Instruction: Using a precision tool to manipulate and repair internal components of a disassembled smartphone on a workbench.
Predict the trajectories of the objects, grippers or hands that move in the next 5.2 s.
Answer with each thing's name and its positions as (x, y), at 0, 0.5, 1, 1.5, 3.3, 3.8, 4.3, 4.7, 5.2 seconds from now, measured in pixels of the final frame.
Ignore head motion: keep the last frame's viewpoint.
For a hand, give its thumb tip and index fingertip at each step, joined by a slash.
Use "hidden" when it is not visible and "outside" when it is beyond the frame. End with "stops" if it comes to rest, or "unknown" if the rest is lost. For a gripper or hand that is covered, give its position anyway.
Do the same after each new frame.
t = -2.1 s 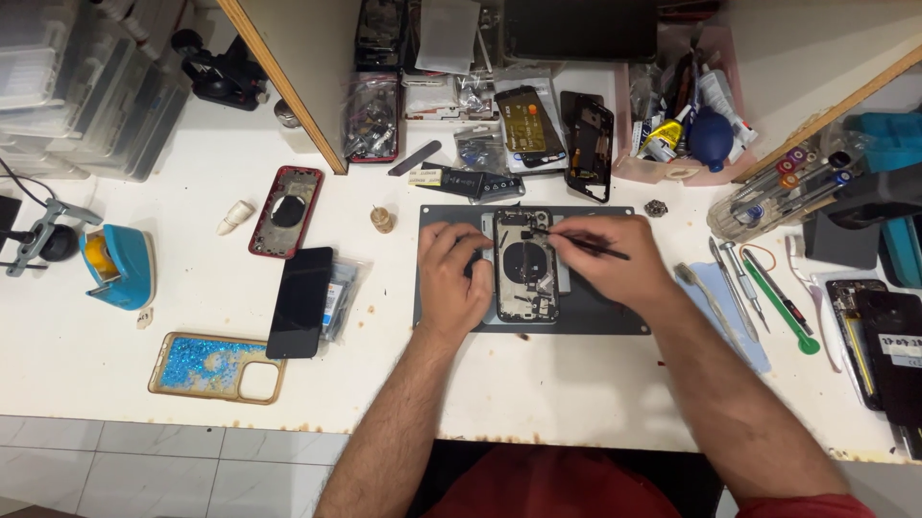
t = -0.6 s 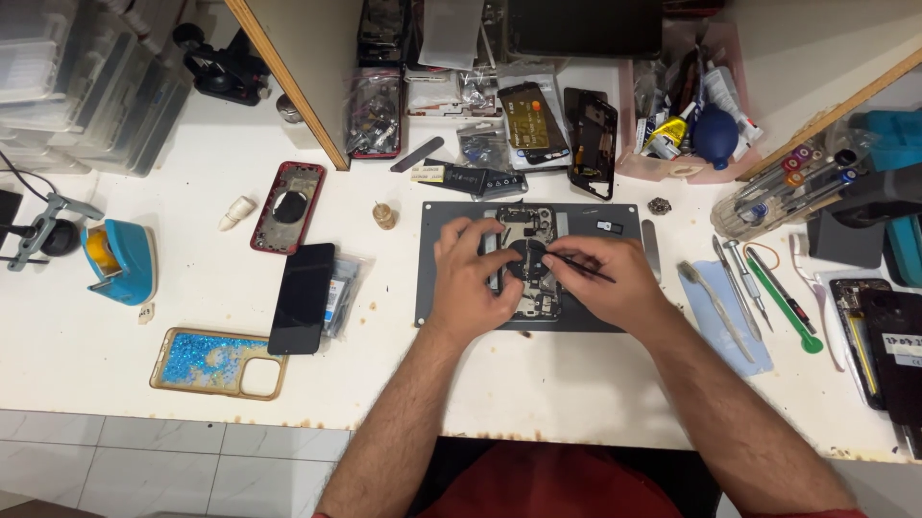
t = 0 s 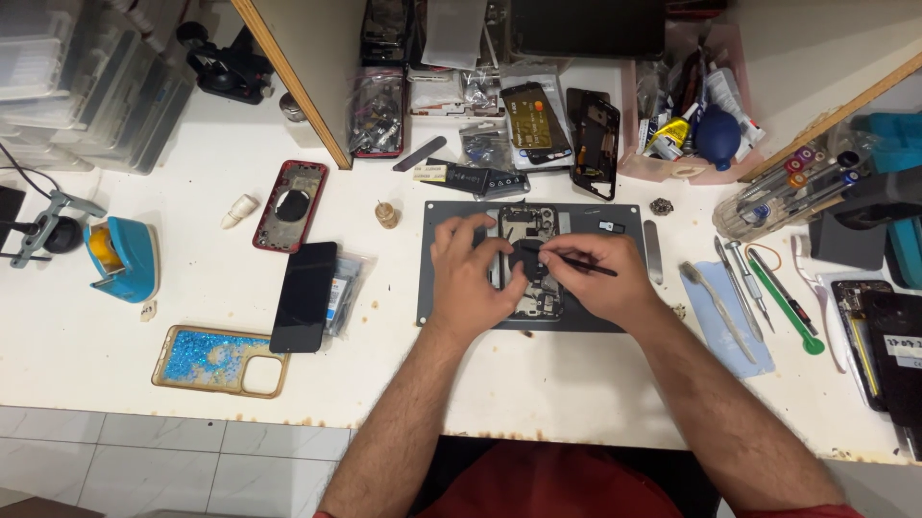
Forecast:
black precision tweezers: (576, 262) (585, 272) (590, 251) (597, 244) (623, 251) hidden hidden hidden (652, 242)
long thin metal bracket: hidden hidden (534, 246) (536, 245) (536, 247) (527, 248) (524, 246) (530, 246) (554, 255)
left hand: (515, 269)/(509, 256) (522, 261)/(517, 263) (534, 251)/(537, 247) (520, 243)/(522, 241) (511, 249)/(516, 253) (502, 249)/(506, 251) (497, 248)/(503, 250) (507, 251)/(513, 253) (525, 256)/(530, 261)
right hand: (549, 257)/(546, 247) (549, 259)/(551, 253) (545, 264)/(556, 242) (558, 264)/(561, 246) (576, 246)/(589, 225) unknown

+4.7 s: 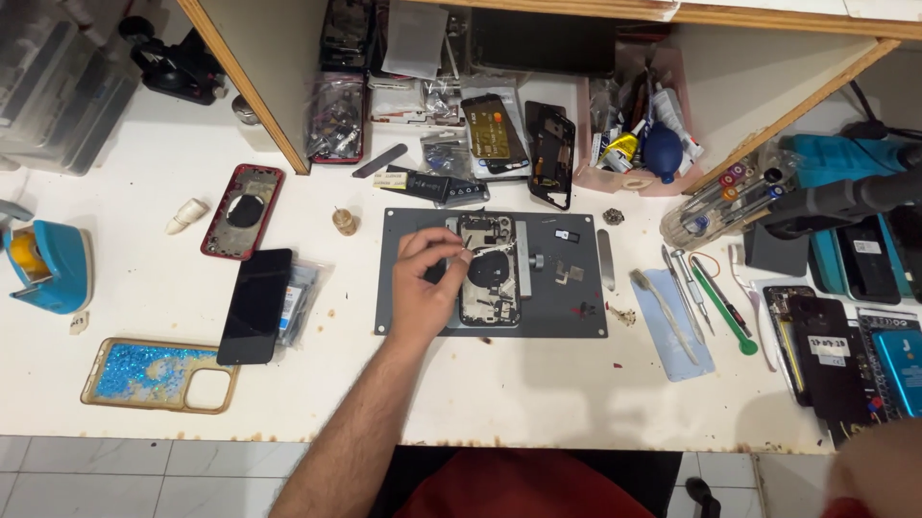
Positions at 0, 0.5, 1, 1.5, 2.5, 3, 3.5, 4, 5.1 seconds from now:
black precision tweezers: hidden (601, 246) (570, 234) (537, 253) (526, 254) (558, 239) (553, 243) (547, 247) (542, 253)
long thin metal bracket: (487, 250) (510, 258) (446, 255) (410, 259) hidden hidden hidden hidden hidden
left hand: (465, 255)/(470, 257) (482, 260)/(487, 264) (446, 248)/(452, 252) (404, 266)/(400, 275) (485, 275)/(481, 277) (495, 293)/(495, 280) (493, 291)/(494, 281) (495, 292)/(498, 281) (416, 251)/(423, 238)
right hand: (747, 453)/(787, 433) (544, 258)/(576, 254) (529, 263)/(555, 262) (518, 284)/(536, 287) (509, 285)/(525, 291) (525, 265)/(549, 274) (521, 263)/(547, 275) (517, 273)/(543, 284) (520, 284)/(543, 289)

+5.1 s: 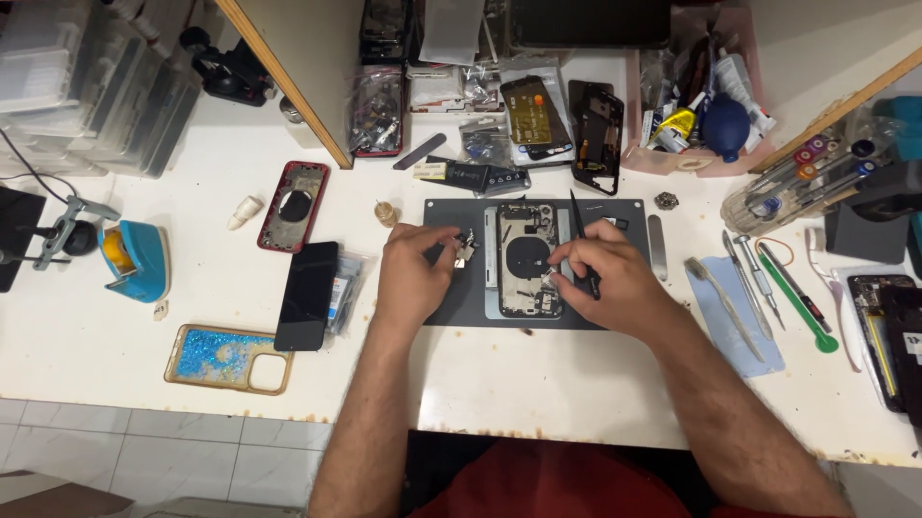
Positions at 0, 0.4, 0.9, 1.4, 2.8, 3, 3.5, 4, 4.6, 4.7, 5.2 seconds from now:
short silver metal bracket: hidden hidden (458, 258) (544, 262) (539, 256) (538, 255) (539, 256) (532, 253) (471, 251) hidden hidden
left hand: (453, 244)/(460, 231) (458, 253)/(459, 245) (476, 245)/(476, 243) (534, 271)/(531, 263) (524, 261)/(528, 258) (532, 263)/(530, 245) (534, 264)/(533, 254) (524, 259)/(524, 250) (470, 257)/(471, 250) (471, 262)/(472, 253) (470, 268)/(473, 259)
right hand: (560, 278)/(584, 283) (556, 283)/(577, 283) (558, 275)/(581, 271) (556, 263)/(588, 267) (548, 257)/(581, 276) (549, 258)/(581, 277) (549, 259)/(579, 279) (549, 262)/(583, 280) (556, 296)/(588, 294) (553, 307)/(585, 299) (554, 316)/(580, 297)

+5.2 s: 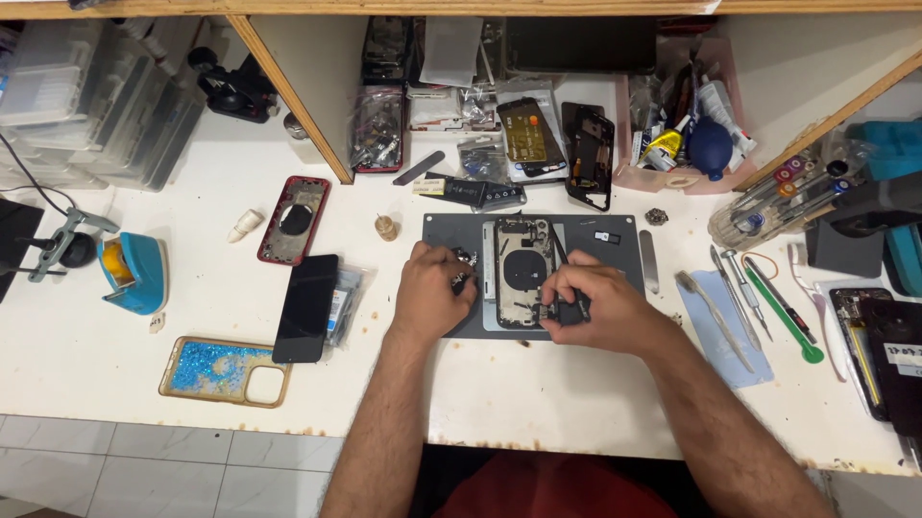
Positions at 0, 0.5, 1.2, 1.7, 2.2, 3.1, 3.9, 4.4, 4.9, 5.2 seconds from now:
black precision tweezers: (568, 270) (572, 266) (583, 249) (582, 249) (616, 250) (606, 265) (589, 277) stops
small silver shield plate: hidden hidden (539, 278) (535, 277) (520, 264) stops
left hand: (467, 282)/(470, 273) (470, 285)/(474, 273) (522, 277)/(526, 261) (526, 283)/(528, 266) (508, 268)/(517, 251) (508, 270)/(512, 249) stops
right hand: (550, 328)/(575, 309) (549, 322)/(575, 300) (536, 296)/(577, 291) (534, 288)/(567, 291) (644, 253)/(598, 234) (574, 266)/(569, 251) (557, 278)/(552, 262) stops

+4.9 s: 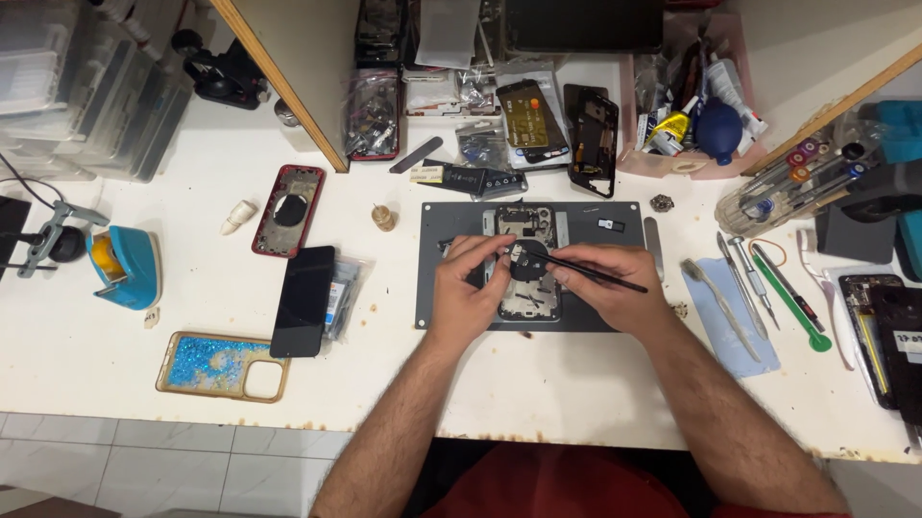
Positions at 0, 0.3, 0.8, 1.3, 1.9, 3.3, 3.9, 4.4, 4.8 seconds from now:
black precision tweezers: (586, 270) (588, 270) (587, 272) (588, 270) (587, 271) (585, 271) (588, 270) (608, 252) (602, 252)
right hand: (556, 274)/(555, 254) (557, 275)/(556, 254) (555, 276)/(551, 259) (557, 269)/(552, 260) (557, 274)/(554, 259) (557, 273)/(554, 258) (559, 268)/(555, 259) (577, 250)/(575, 239) (578, 250)/(576, 239)

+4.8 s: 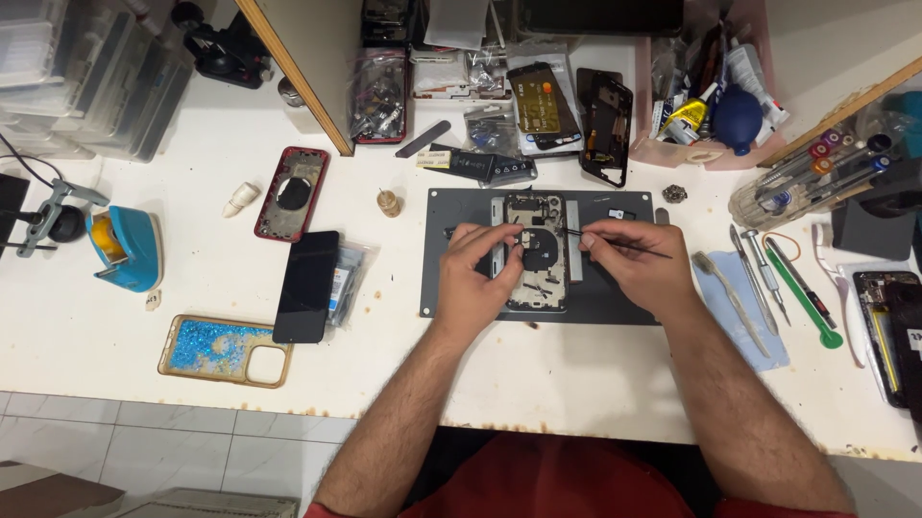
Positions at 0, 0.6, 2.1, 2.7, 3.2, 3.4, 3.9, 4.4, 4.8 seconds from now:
black precision tweezers: (614, 242) (604, 259) (604, 258) (604, 259) (606, 262) (607, 262) (606, 258) (600, 263) (600, 264)
right hand: (589, 240)/(588, 228) (571, 261)/(570, 243) (571, 259)/(570, 242) (573, 260)/(571, 242) (573, 263)/(569, 244) (574, 261)/(568, 244) (576, 259)/(574, 240) (569, 265)/(568, 247) (570, 263)/(564, 251)

